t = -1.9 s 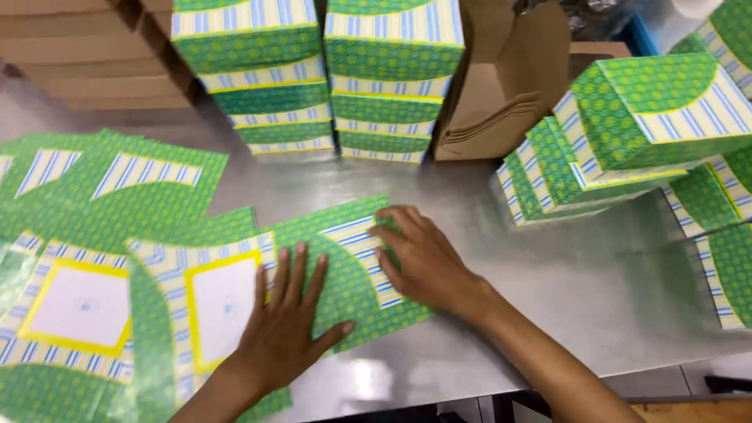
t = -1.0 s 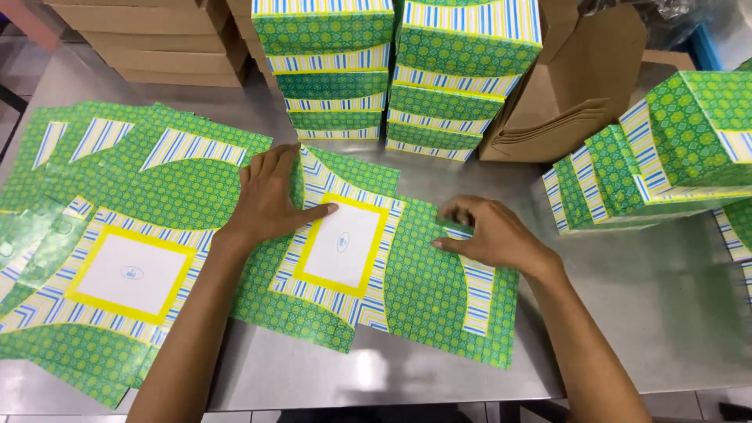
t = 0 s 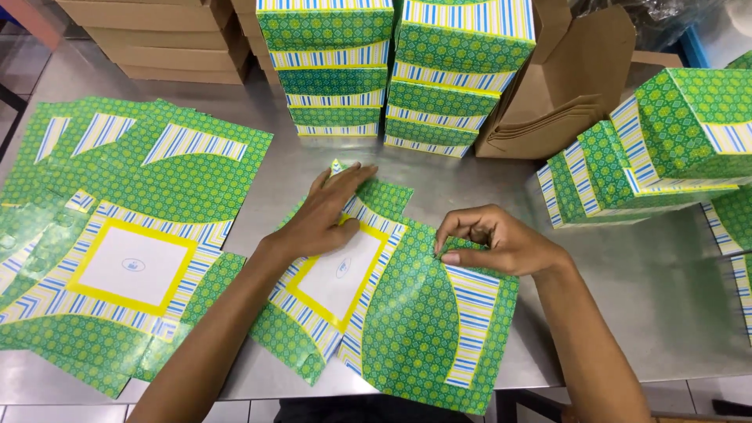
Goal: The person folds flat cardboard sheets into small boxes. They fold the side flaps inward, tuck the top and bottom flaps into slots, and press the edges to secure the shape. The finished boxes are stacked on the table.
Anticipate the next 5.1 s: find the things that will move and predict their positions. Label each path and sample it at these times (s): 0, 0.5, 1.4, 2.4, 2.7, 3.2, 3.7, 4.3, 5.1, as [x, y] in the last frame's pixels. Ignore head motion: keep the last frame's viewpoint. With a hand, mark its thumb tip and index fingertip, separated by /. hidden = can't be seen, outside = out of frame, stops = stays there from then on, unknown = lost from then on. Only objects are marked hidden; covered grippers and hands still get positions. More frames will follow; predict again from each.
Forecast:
green patterned cardboard box blank: [378, 282] [368, 278] [362, 215] [367, 236] [366, 235] [366, 235] [366, 235] [363, 231] [332, 231]
left hand: [350, 224]/[377, 170] [326, 184]/[331, 171] [132, 310]/[196, 230] [376, 219]/[344, 177] [342, 199]/[310, 159] [339, 198]/[311, 158] [332, 192]/[293, 145] [292, 194]/[264, 136] [252, 155]/[235, 125]
right hand: [439, 257]/[429, 252] [454, 263]/[443, 226] [496, 245]/[452, 223] [398, 240]/[397, 197] [396, 241]/[393, 201] [383, 255]/[381, 213] [487, 242]/[502, 204] [483, 199]/[492, 179] [466, 205]/[468, 188]

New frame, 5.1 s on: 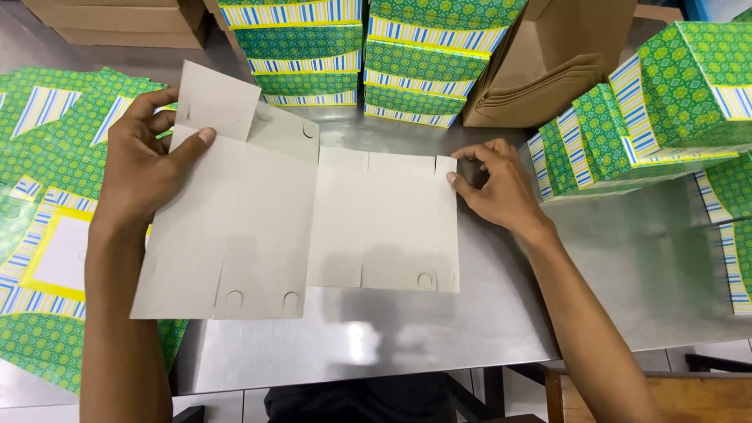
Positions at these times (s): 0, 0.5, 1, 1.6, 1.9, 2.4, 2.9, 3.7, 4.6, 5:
left hand: [209, 130]/[187, 95] [197, 170]/[140, 82] [396, 272]/[404, 213] [395, 270]/[400, 206] [411, 288]/[415, 221] [412, 270]/[407, 231] [412, 268]/[413, 214] [404, 258]/[417, 212] [405, 255]/[412, 209] [405, 256]/[410, 208]
right hand: [452, 178]/[454, 160] [455, 157]/[458, 146] [462, 160]/[454, 156] [439, 181]/[431, 169] [437, 180]/[431, 174] [426, 184]/[434, 151] [420, 231]/[428, 146] [418, 251]/[423, 150] [427, 191]/[426, 149] [419, 233]/[423, 155]

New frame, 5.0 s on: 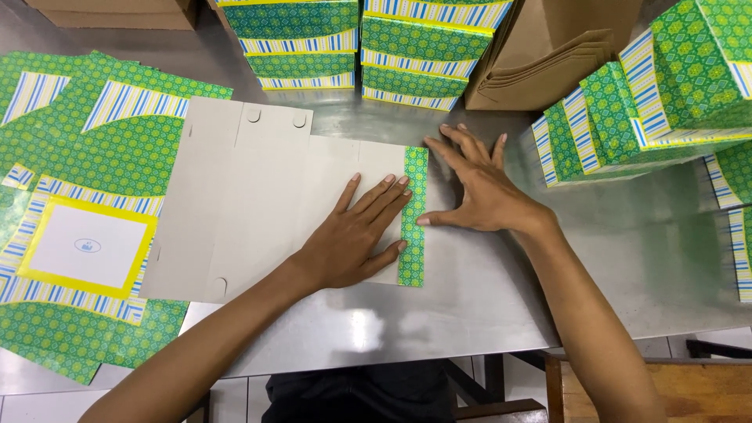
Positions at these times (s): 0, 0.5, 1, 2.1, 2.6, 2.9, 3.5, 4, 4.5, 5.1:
green patterned cardboard box blank: [300, 204] [300, 204] [300, 204] [300, 203] [300, 205] [315, 197] [320, 174] [313, 169] [316, 200] [315, 202]
left hand: [405, 245]/[411, 196] [405, 246]/[411, 198] [404, 246]/[411, 196] [405, 245]/[412, 195] [402, 241]/[395, 170] [240, 148]/[248, 116] [55, 94]/[231, 138] [89, 102]/[93, 88] [225, 123]/[165, 64] [411, 274]/[416, 212]
right hand: [419, 221]/[424, 141] [410, 260]/[416, 143] [426, 187]/[430, 130] [412, 258]/[414, 145] [429, 217]/[402, 196] [450, 168]/[451, 165] [490, 145]/[504, 141] [457, 158]/[464, 155] [437, 186]/[452, 196] [452, 171]/[450, 189]

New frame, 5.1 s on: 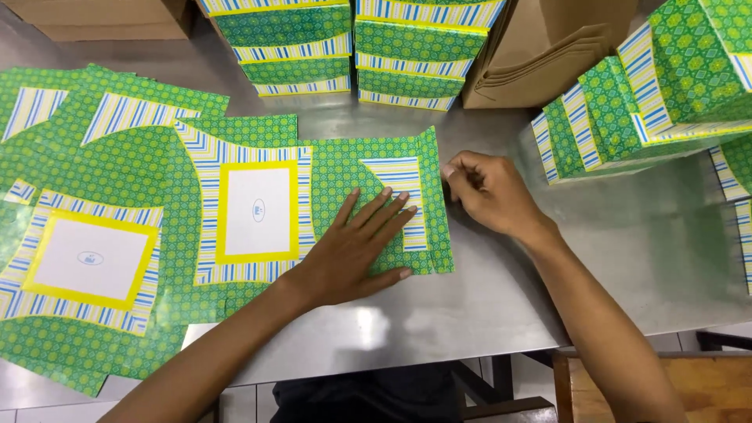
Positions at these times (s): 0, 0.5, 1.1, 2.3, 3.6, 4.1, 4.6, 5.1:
left hand: [411, 277]/[414, 214] [407, 280]/[416, 221] [402, 283]/[415, 230] [411, 269]/[410, 211] [413, 270]/[413, 211] [411, 270]/[412, 212] [411, 269]/[411, 206] [316, 175]/[329, 149]
right hand: [450, 172]/[448, 190] [426, 180]/[419, 167] [427, 166]/[443, 143] [422, 258]/[417, 151] [424, 228]/[417, 150] [420, 233]/[421, 144] [426, 172]/[427, 146] [446, 193]/[431, 193]

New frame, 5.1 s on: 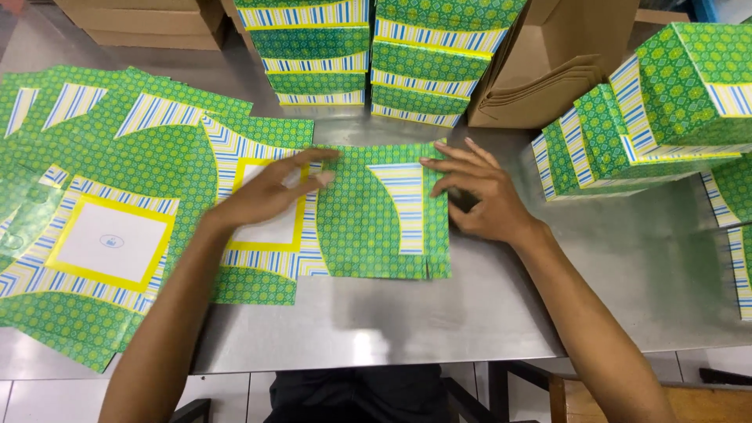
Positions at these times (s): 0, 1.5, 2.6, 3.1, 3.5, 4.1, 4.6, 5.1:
green patterned cardboard box blank: [317, 214] [312, 164] [321, 198] [318, 202] [308, 201] stops
left hand: [329, 172]/[342, 152] [149, 148]/[143, 135] [399, 262]/[409, 217] [398, 264]/[406, 221] [409, 257]/[407, 205] [431, 288]/[435, 227] [437, 266]/[434, 234] [427, 280]/[436, 230]
right hand: [448, 201]/[434, 200] [470, 172]/[465, 159] [458, 184]/[456, 182] [449, 183]/[445, 148] [450, 186]/[438, 168] [443, 201]/[435, 175] [445, 195]/[436, 175] [449, 204]/[435, 175]

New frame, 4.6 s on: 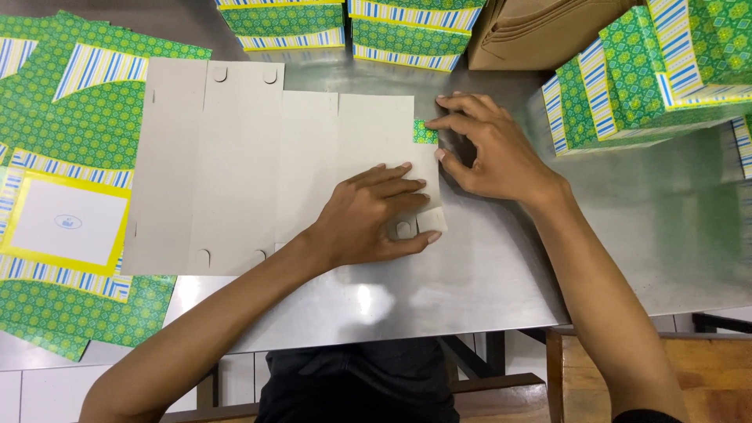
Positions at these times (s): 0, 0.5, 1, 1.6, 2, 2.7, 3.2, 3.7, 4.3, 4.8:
left hand: [432, 236]/[428, 200] [422, 250]/[431, 194] [427, 232]/[427, 201] [427, 236]/[427, 205] [427, 206]/[430, 171] [425, 197]/[426, 141] stops
right hand: [441, 155]/[430, 130] [446, 165]/[429, 131] [450, 159]/[430, 127] [449, 159]/[430, 126] [441, 205]/[428, 125] [421, 219]/[424, 122] [419, 222]/[422, 121] [432, 218]/[425, 123] [414, 216]/[420, 118] [423, 216]/[422, 121]

